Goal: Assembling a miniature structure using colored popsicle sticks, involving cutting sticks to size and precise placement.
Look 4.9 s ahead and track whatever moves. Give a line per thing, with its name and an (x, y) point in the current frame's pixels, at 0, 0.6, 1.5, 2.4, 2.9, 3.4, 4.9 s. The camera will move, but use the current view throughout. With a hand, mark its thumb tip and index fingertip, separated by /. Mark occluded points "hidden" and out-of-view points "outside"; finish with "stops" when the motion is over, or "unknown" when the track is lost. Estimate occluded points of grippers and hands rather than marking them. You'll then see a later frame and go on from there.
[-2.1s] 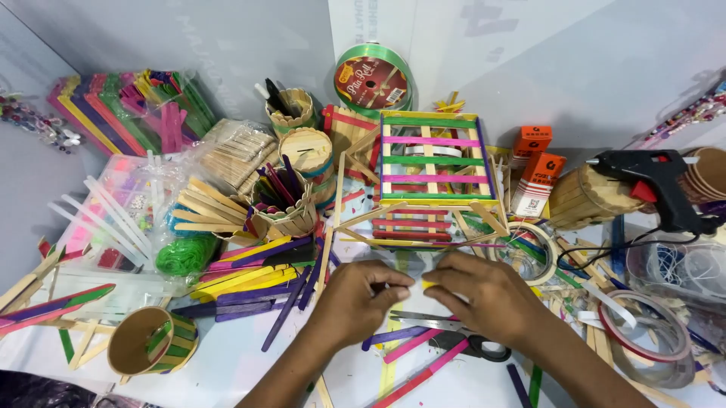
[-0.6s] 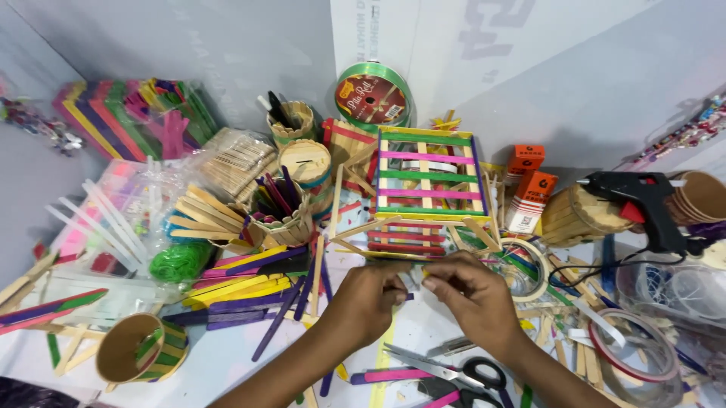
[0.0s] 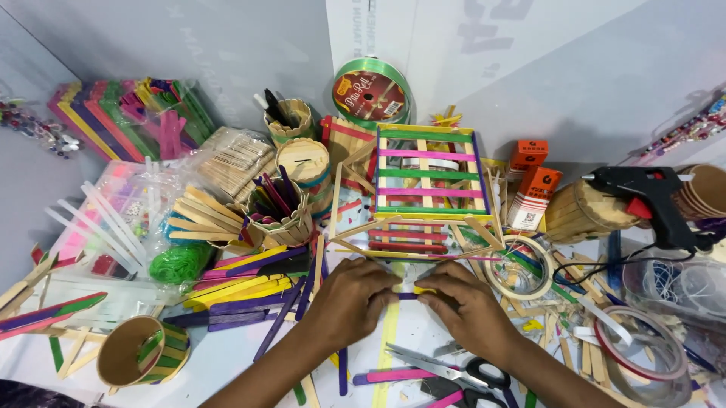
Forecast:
purple popsicle stick: (399, 296) (395, 297) (401, 294) (371, 292) (377, 294) (378, 292) (381, 289)
yellow popsicle stick: (424, 290) (427, 294) (420, 294) (450, 293) (450, 293) (437, 293) (454, 293)
left hand: (395, 299)/(400, 281) (401, 298)/(406, 288) (401, 297)/(407, 290) (403, 321)/(413, 297) (415, 337)/(415, 295) (410, 331)/(415, 292) (345, 288)/(351, 272)
right hand: (422, 299)/(414, 283) (433, 301)/(425, 290) (424, 299)/(417, 292) (451, 293)/(435, 281) (498, 304)/(484, 289) (450, 302)/(443, 290) (498, 290)/(491, 272)

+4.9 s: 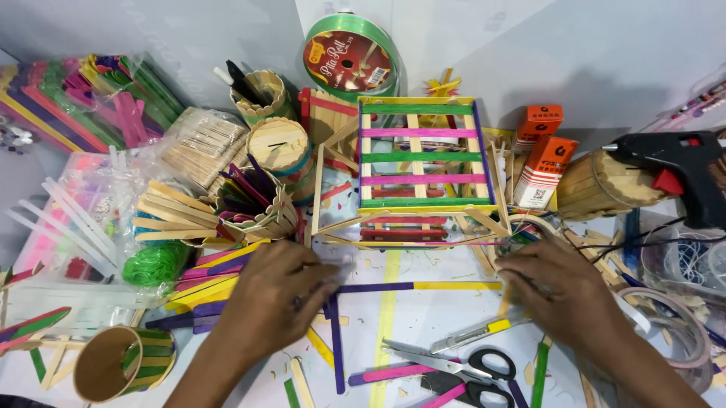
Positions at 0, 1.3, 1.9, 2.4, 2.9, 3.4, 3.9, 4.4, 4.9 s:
yellow popsicle stick: (456, 286) (434, 286) (424, 284) (422, 285) (421, 285) (421, 285) (420, 285) (421, 286) (453, 282)
left hand: (335, 288)/(340, 271) (385, 302)/(392, 290) (368, 298)/(393, 287) (369, 298)/(395, 288) (371, 298)/(395, 288) (371, 298)/(395, 289) (371, 298)/(395, 289) (372, 298)/(397, 289) (320, 283)/(350, 270)
right hand: (504, 281)/(496, 261) (447, 299)/(443, 287) (435, 290)/(428, 278) (433, 291)/(426, 278) (433, 291)/(426, 278) (432, 291)/(424, 277) (432, 290)/(424, 278) (432, 291)/(425, 278) (492, 282)/(490, 268)

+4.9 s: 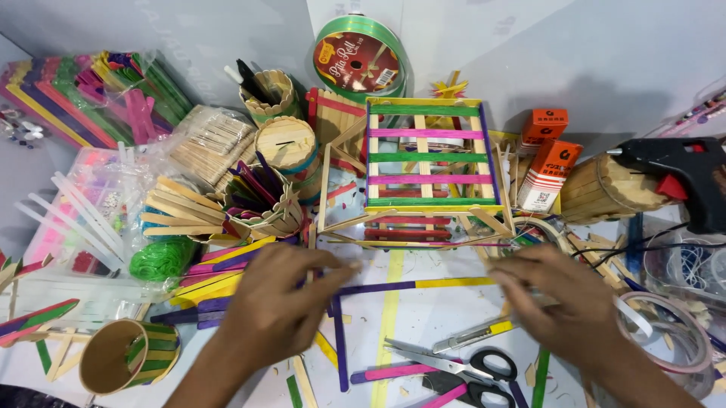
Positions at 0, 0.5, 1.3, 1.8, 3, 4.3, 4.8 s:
purple popsicle stick: (374, 288) (374, 288) (388, 286) (376, 277) (374, 279) (329, 250) (330, 256)
yellow popsicle stick: (456, 282) (456, 282) (426, 284) (412, 281) (427, 280) (497, 254) (494, 255)
left hand: (326, 280)/(356, 268) (271, 270)/(293, 252) (368, 289)/(373, 281) (358, 278)/(364, 269) (351, 281)/(358, 276) (348, 234)/(340, 202) (350, 226)/(346, 208)
right hand: (496, 282)/(495, 269) (551, 267)/(551, 253) (438, 289)/(430, 278) (421, 282)/(418, 276) (431, 291)/(431, 265) (510, 269)/(506, 264) (510, 267)/(505, 262)

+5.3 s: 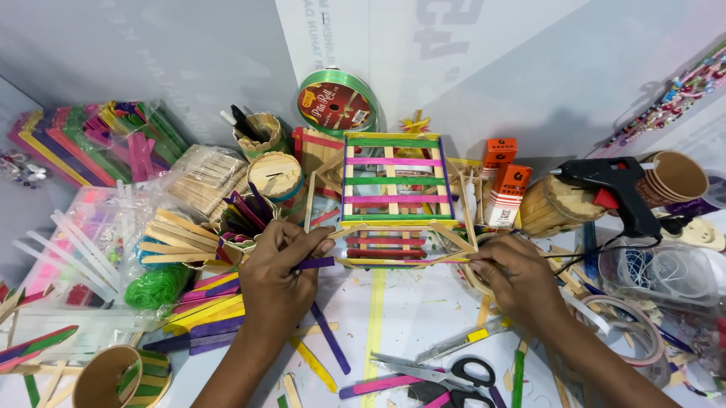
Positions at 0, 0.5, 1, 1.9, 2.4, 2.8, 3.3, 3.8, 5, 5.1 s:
purple popsicle stick: (313, 263) (313, 265) (313, 265) (301, 293) (297, 290) (294, 268) (299, 268) (305, 268) (314, 263) (316, 263)
multicolored popsicle stick structure: (392, 185) (395, 184) (395, 184) (394, 185) (394, 185) (394, 185) (397, 186) (417, 180) stops
left hand: (324, 240)/(328, 225) (322, 243)/(327, 225) (323, 242)/(326, 226) (306, 264)/(297, 235) (278, 299)/(288, 303) (276, 295)/(286, 275) (285, 287)/(294, 266) (289, 284)/(299, 269) (288, 285)/(312, 255) (283, 284)/(311, 256)
right hand: (474, 266)/(471, 258) (474, 270)/(471, 258) (462, 269)/(470, 260) (501, 260)/(508, 259) (403, 297)/(403, 287) (388, 294)/(386, 282) (339, 275)/(337, 249) (340, 263)/(336, 256) stops

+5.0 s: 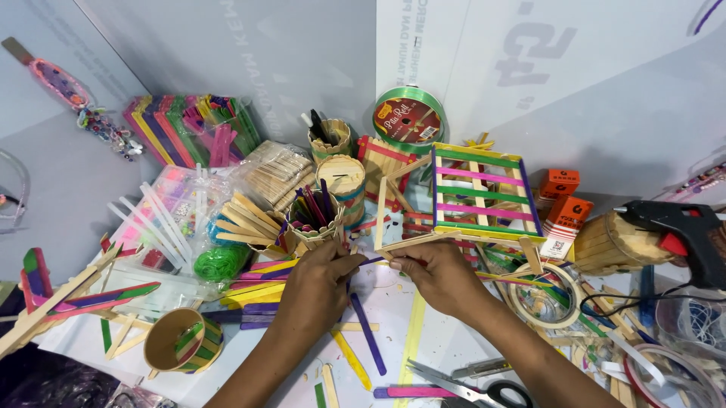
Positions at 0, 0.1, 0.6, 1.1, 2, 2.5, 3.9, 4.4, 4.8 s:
purple popsicle stick: (365, 262) (368, 262) (375, 261) (378, 264) (401, 266) (383, 263) stops
left hand: (338, 279)/(365, 253) (334, 277)/(364, 254) (350, 270)/(378, 258) (377, 270)/(373, 253) (403, 298)/(406, 277) (417, 288)/(442, 258) (423, 279)/(436, 267) (424, 281)/(437, 271) (423, 279)/(439, 271)
right hand: (394, 264)/(384, 256) (393, 264)/(382, 257) (393, 267)/(384, 258) (413, 266)/(409, 257) (444, 268)/(445, 272) (493, 279)/(478, 254) (477, 274)/(467, 275) (467, 273)/(462, 274) (470, 273)/(466, 280)

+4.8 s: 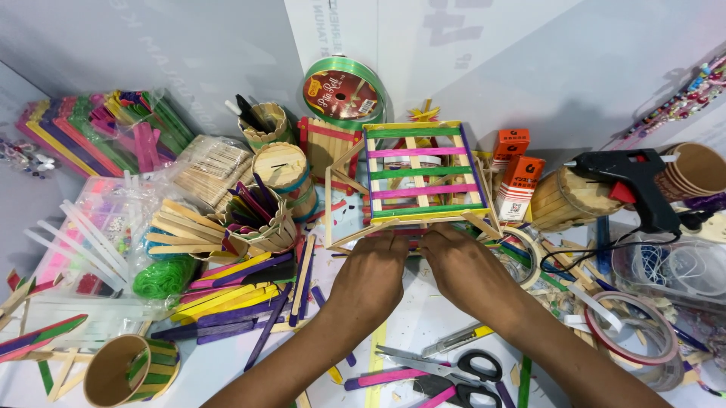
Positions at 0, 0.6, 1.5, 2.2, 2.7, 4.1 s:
right hand: (430, 251)/(427, 259) (429, 253)/(421, 253) (426, 254)/(420, 254) (428, 255)/(418, 250) stops

